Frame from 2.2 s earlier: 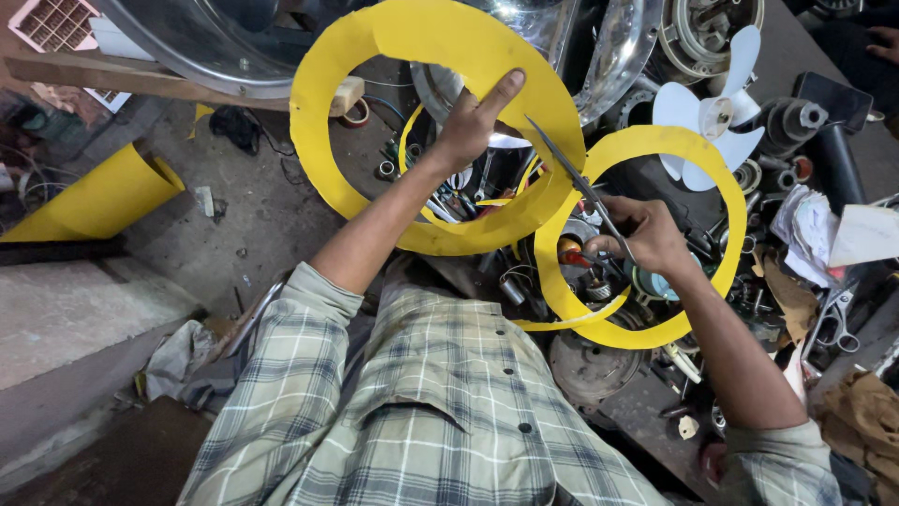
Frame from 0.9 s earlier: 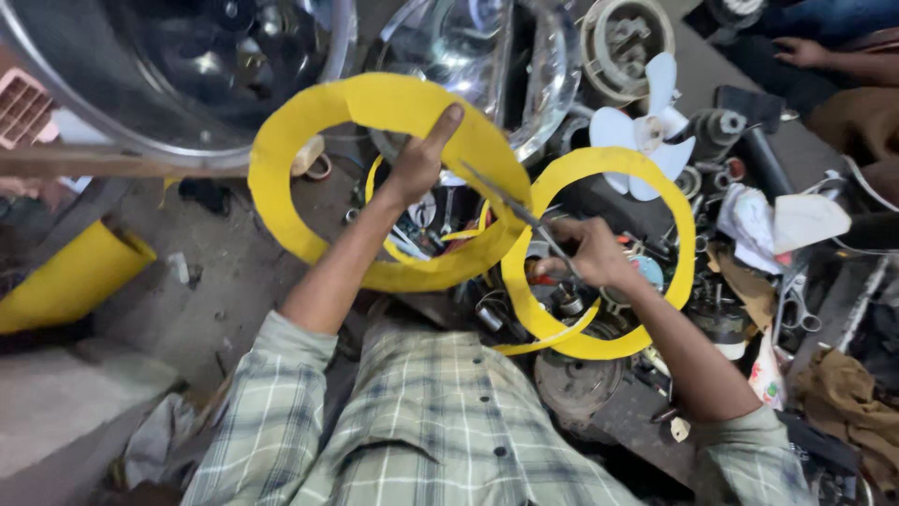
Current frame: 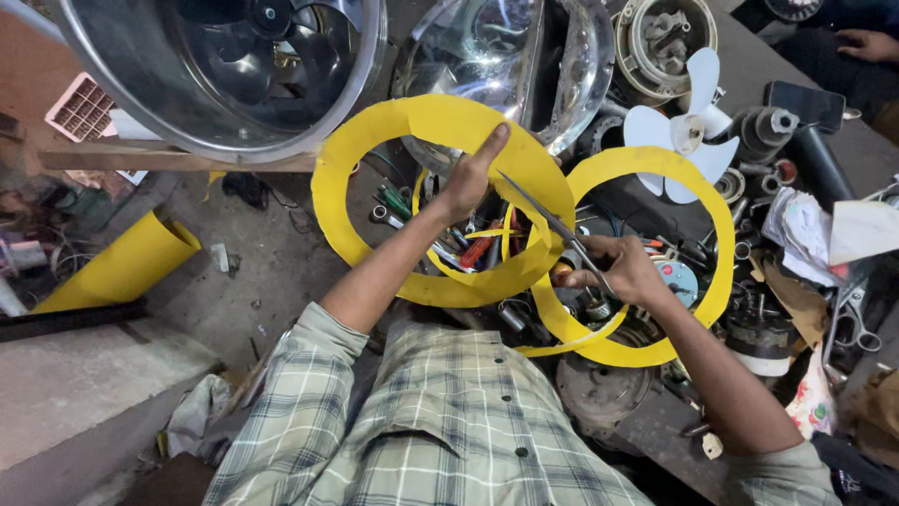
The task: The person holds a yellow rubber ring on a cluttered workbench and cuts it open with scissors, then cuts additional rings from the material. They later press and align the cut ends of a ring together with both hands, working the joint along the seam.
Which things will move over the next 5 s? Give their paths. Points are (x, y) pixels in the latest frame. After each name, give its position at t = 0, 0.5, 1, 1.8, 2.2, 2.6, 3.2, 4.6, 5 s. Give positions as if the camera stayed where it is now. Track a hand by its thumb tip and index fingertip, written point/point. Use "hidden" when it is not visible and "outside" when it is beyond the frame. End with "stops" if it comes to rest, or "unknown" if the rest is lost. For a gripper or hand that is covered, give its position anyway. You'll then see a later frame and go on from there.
wide yellow rubber ring: (441, 201) (438, 202) (436, 202) (449, 205) (447, 218) (453, 205) (458, 210) (407, 221) (454, 219)
large metal scissors: (562, 232) (558, 230) (550, 229) (558, 214) (560, 218) (566, 210) (567, 209) (775, 247) (748, 263)
left hand: (500, 126)/(527, 135) (463, 121)/(490, 120) (453, 106)/(492, 115) (474, 110)/(498, 110) (455, 122)/(476, 110) (489, 126)/(502, 124) (503, 131)/(522, 131) (372, 146)/(421, 116) (455, 133)/(491, 124)
right hand: (568, 285)/(568, 247) (561, 281)/(563, 239) (556, 278)/(552, 238) (565, 270)/(567, 221) (570, 272)/(571, 227) (575, 267)/(579, 220) (576, 262)/(585, 207) (731, 257)/(792, 244) (721, 290)/(749, 269)

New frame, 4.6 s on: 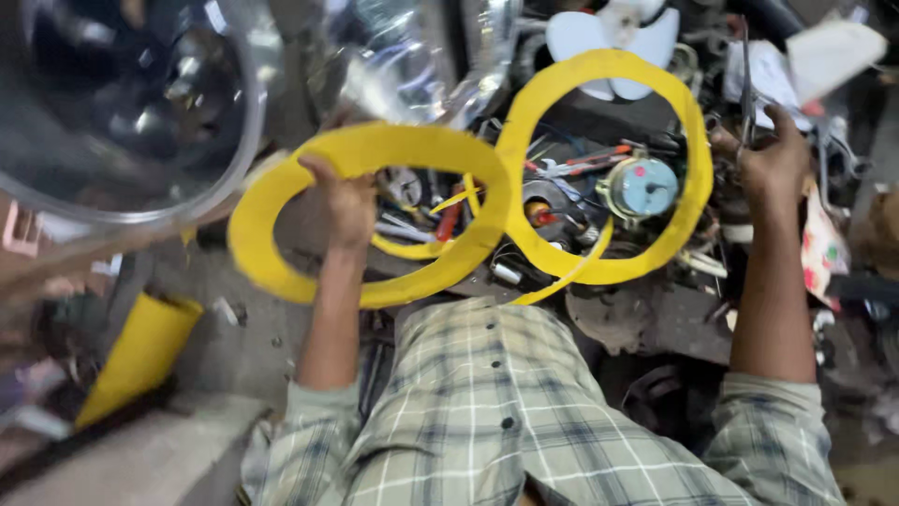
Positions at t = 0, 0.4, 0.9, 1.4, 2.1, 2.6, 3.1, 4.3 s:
wide yellow rubber ring: (369, 215) (410, 197) (582, 175) (577, 188) (618, 183) (620, 150) (614, 196) (723, 140)
yellow rubber ring: (604, 166) (604, 166) (604, 166) (590, 171) (626, 160) (533, 142) (475, 157) (476, 153)
large metal scissors: (747, 105) (726, 132) (721, 138) stops
left hand: (303, 154)/(343, 104) (374, 110)/(411, 87) (535, 167)/(537, 147) (504, 171)/(469, 118) (488, 142)/(533, 166) (375, 170)/(403, 162) (355, 175)/(363, 167) (390, 201)/(379, 199)
right hand: (706, 132)/(763, 95) (705, 169)/(727, 137) (689, 204)/(692, 188) (658, 184)/(694, 169) (687, 211)/(740, 194) (693, 198)/(738, 182) (687, 250)/(740, 230) (706, 131)/(717, 110)

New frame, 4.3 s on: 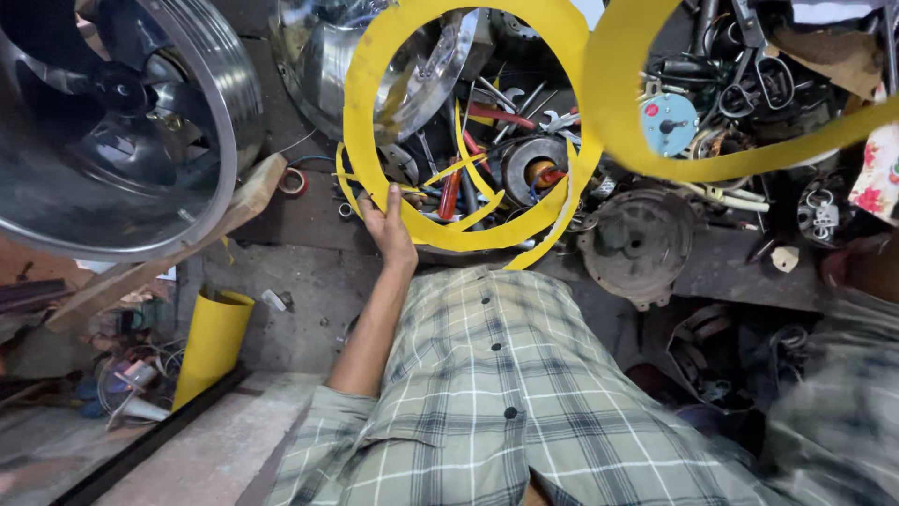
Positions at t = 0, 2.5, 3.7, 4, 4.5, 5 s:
wide yellow rubber ring: (759, 49) (542, 92) (517, 168) (534, 150) (522, 163) (522, 158)
yellow rubber ring: (473, 115) (487, 136) (509, 136) (523, 118) (511, 142) (516, 146)
left hand: (394, 181)/(383, 180) (403, 47)/(406, 23) (457, 105)/(454, 68) (463, 69)/(455, 36) (455, 76)/(448, 49) (457, 76)/(449, 53)
right hand: (735, 43)/(749, 13) outside (617, 52)/(628, 37) (583, 42)/outside (510, 110)/(495, 28) (503, 97)/(492, 21)

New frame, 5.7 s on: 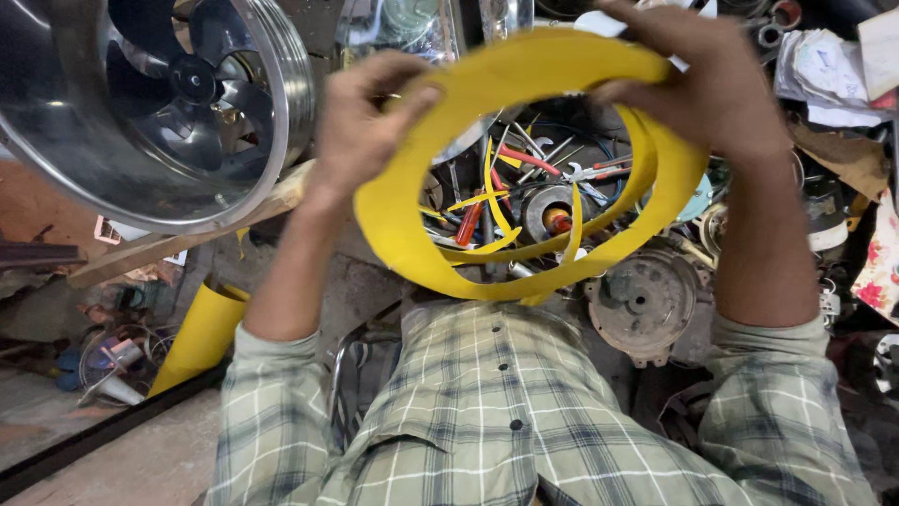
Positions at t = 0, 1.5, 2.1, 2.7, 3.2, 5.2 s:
wide yellow rubber ring: (531, 169) (524, 197) (520, 204) (527, 192) (534, 208) hidden
yellow rubber ring: (520, 152) (522, 186) (520, 191) (522, 179) (531, 197) hidden
small metal cylinder with wires: (520, 265) (520, 265) (520, 265) (520, 265) (520, 265) (511, 288)
left hand: (431, 94)/(429, 75) (367, 186)/(363, 173) (368, 194)/(368, 180) (375, 191)/(381, 180) (384, 202)/(387, 195) unknown
right hand: (607, 105)/(610, 28) (610, 129)/(601, 112) (586, 149)/(592, 112) (597, 107)/(602, 94) (624, 134)/(633, 139) (518, 306)/(510, 284)

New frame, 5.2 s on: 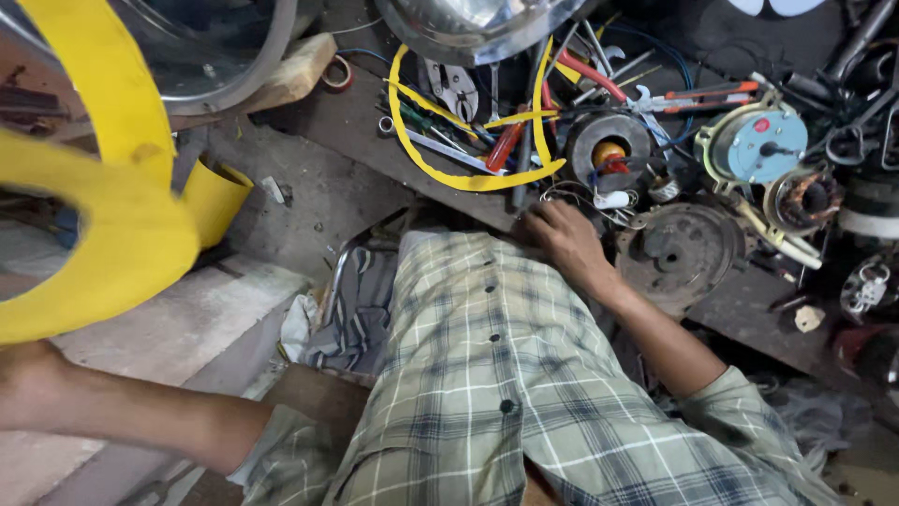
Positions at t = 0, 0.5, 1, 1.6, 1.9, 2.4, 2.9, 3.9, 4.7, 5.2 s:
wide yellow rubber ring: hidden hidden hidden (176, 102) (172, 97) (148, 67) (193, 40) outside outside outside
yellow rubber ring: hidden hidden hidden (158, 91) (153, 91) hidden hidden outside outside hidden
long curved yellow offcut strip: (442, 177) (442, 177) (443, 178) (435, 197) (441, 147) (461, 166) (410, 178) (430, 142) hidden hidden
small metal cylinder with wires: (531, 221) (622, 185) (640, 194) stops
silver wrench: (433, 145) (433, 145) (433, 145) (433, 145) (433, 145) (433, 145) (437, 177) (480, 137) (595, 27) hidden
red-handled screwdriver: (506, 145) (506, 145) (506, 145) (491, 65) (501, 72) stops
right hand: (534, 240)/(531, 215) (613, 200)/(628, 174) (542, 202)/(539, 176) (504, 124)/(488, 110) (522, 144)/(512, 137) (586, 135)/(576, 112) (485, 198)/(486, 190) (479, 171)/(477, 162) (582, 61)/(588, 54) unknown

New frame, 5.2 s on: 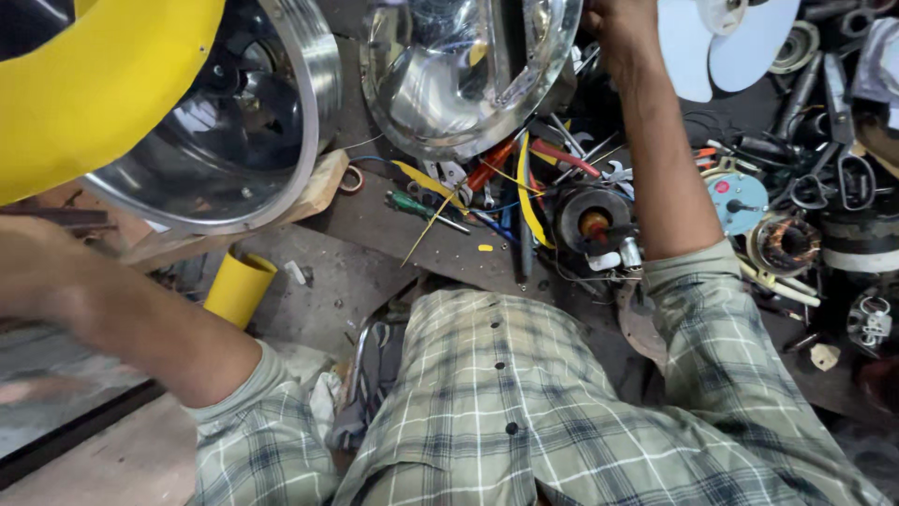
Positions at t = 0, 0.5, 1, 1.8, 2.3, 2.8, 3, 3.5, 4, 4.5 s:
wide yellow rubber ring: (166, 84) (109, 44) (135, 47) (69, 112) (22, 76) (363, 67) (475, 160) (456, 145) (464, 156) (478, 150)
yellow rubber ring: hidden hidden hidden (52, 101) (3, 63) (343, 59) (474, 147) (455, 138) (462, 146) (476, 139)
round steel lid with chute: (471, 53) (471, 53) (457, 61) (430, 20) (597, 25) (542, 286) (547, 237) (482, 222) (489, 281) (465, 333)

